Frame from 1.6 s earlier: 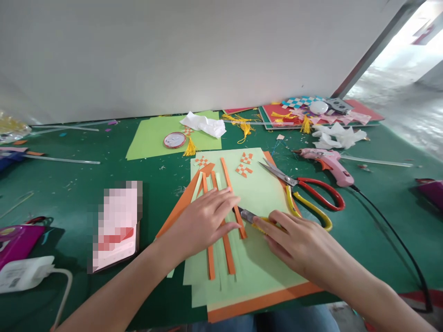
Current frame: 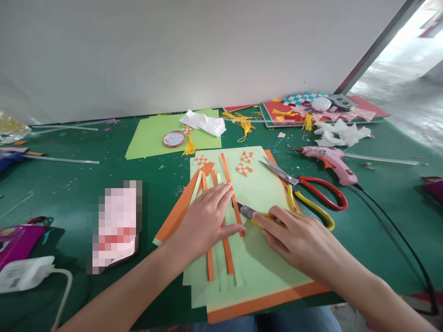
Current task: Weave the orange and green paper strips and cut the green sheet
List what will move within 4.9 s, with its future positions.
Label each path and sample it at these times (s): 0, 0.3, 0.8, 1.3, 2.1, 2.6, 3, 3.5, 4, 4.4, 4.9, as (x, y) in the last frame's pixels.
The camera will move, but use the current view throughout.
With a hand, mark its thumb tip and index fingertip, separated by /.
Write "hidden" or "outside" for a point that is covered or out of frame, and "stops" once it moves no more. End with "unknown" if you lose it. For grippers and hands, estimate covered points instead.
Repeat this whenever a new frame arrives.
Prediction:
yellow utility knife: (262, 219) (260, 213) (262, 215) (263, 226) (261, 220) (258, 210) (263, 220) (262, 220) (261, 214) (257, 207) (262, 215)
orange paper strip: (233, 193) (232, 193) (233, 197) (234, 208) (234, 208) (234, 208) (240, 218) (240, 219) (240, 219) (241, 222) (243, 226)
left hand: (247, 229)/(235, 192) (246, 229)/(234, 192) (249, 242)/(236, 199) (245, 234)/(237, 205) (242, 225)/(233, 196) (244, 226)/(233, 196) (247, 233)/(236, 205) (246, 230)/(231, 196) (246, 230)/(232, 197) unknown
right hand: (269, 229)/(255, 216) (267, 221)/(254, 213) (267, 223)/(254, 212) (271, 237)/(255, 222) (268, 230)/(254, 218) (263, 218)/(249, 205) (268, 230)/(254, 216) (269, 229)/(255, 216) (266, 222)/(252, 210) (263, 214)/(248, 202) (268, 224)/(253, 211)

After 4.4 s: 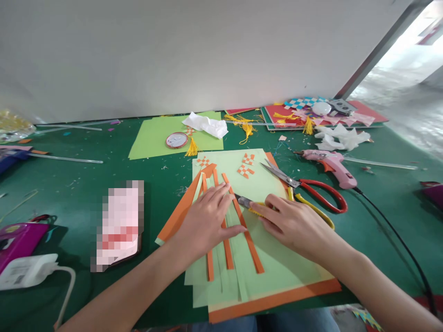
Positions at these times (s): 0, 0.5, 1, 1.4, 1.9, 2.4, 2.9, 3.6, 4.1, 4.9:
yellow utility knife: (259, 208) (264, 217) (268, 224) (266, 219) (260, 207) (257, 201) (255, 199) (253, 193) (252, 186) (263, 189)
orange paper strip: (243, 223) (244, 227) (249, 238) (248, 238) (248, 238) (248, 237) (248, 237) (247, 235) (247, 234) (240, 235)
right hand: (265, 215)/(250, 203) (269, 225)/(255, 213) (272, 233)/(257, 219) (269, 226)/(255, 214) (264, 216)/(249, 203) (261, 209)/(246, 197) (260, 205)/(246, 195) (258, 197)/(245, 190) (255, 192)/(245, 182) (241, 234)/(233, 218)

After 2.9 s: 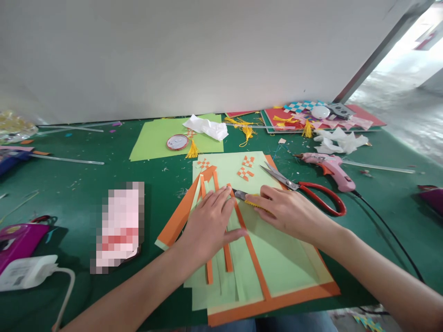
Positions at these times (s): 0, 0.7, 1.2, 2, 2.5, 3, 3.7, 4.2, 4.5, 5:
yellow utility knife: (255, 201) (253, 195) (252, 189) (263, 191) (263, 191) (263, 191) (263, 191) (263, 191) (263, 191) (259, 189)
orange paper strip: (247, 239) (247, 237) (247, 236) (240, 237) (234, 236) (234, 248) (233, 237) (235, 236) (235, 230) (236, 229)
orange paper strip: (206, 229) (206, 229) (206, 229) (209, 228) (211, 225) (234, 220) (241, 227) (235, 210) (234, 205) (234, 206)
left hand: (248, 232)/(235, 202) (248, 232)/(235, 200) (247, 232)/(234, 201) (207, 198)/(206, 192) (212, 194)/(208, 187) (228, 201)/(223, 200) (231, 215)/(235, 215) (235, 226)/(235, 229) (242, 235)/(243, 239) (248, 244)/(242, 243)
right hand: (260, 207)/(246, 197) (257, 200)/(245, 192) (255, 194)/(244, 185) (241, 236)/(232, 220) (236, 238)/(229, 224) (231, 231)/(248, 246) (246, 230)/(243, 228) (244, 220)/(239, 216) (243, 217)/(237, 212) (254, 203)/(243, 198)

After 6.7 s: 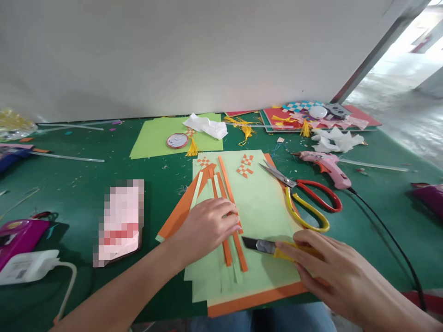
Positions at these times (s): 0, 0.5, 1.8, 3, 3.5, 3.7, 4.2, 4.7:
yellow utility knife: (284, 250) (280, 250) (278, 257) (274, 250) (274, 245) (272, 241) (271, 239) (274, 242)
left hand: (240, 227)/(236, 226) (240, 227)/(237, 225) (239, 227)/(238, 229) (239, 229)/(238, 231) (239, 229)/(238, 229) (239, 228)/(238, 230) (239, 230)/(240, 231) (245, 235)/(241, 233)
right hand: (300, 261)/(276, 245) (299, 260)/(275, 243) (292, 272)/(270, 252) (286, 263)/(269, 246) (284, 257)/(266, 238) (283, 253)/(266, 236) (282, 250)/(265, 233) (285, 256)/(267, 238)

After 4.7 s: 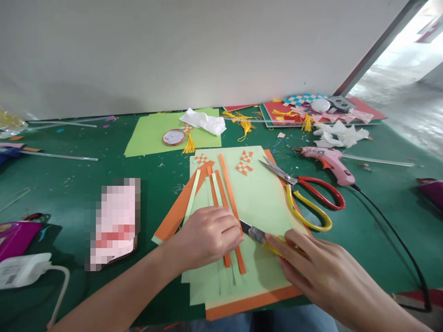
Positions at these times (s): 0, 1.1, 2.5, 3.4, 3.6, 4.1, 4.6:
yellow utility knife: (274, 243) (273, 243) (269, 236) (267, 224) (267, 226) (271, 236) (269, 234)
left hand: (244, 237)/(239, 234) (242, 230)/(233, 218) (236, 219)/(235, 216) (236, 218)/(236, 214) (238, 223)/(236, 218) (237, 219)/(237, 215) (243, 220)/(232, 213)
right hand: (286, 258)/(267, 239) (283, 255)/(267, 237) (279, 246)/(265, 229) (274, 232)/(261, 217) (276, 236)/(263, 220) (282, 248)/(266, 229) (278, 244)/(264, 228)

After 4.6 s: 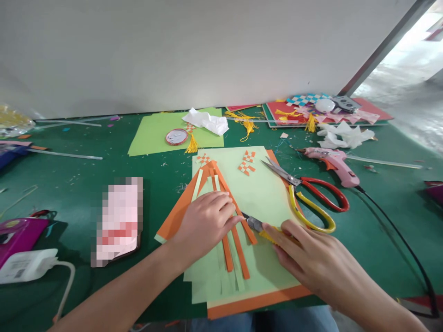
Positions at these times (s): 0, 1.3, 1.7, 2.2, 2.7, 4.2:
yellow utility knife: (271, 234) (277, 223) (289, 249) (286, 249) (294, 259) (271, 239)
orange paper strip: (233, 200) (236, 206) (239, 212) stops
left hand: (245, 220)/(234, 213) (252, 239)/(238, 215) (235, 218)/(240, 218) (233, 218)/(241, 216) (234, 218)/(242, 217) (237, 221)/(241, 219)
right hand: (280, 245)/(266, 228) (288, 232)/(274, 217) (303, 260)/(280, 243) (302, 261)/(279, 245) (311, 271)/(286, 254) (282, 252)/(268, 234)

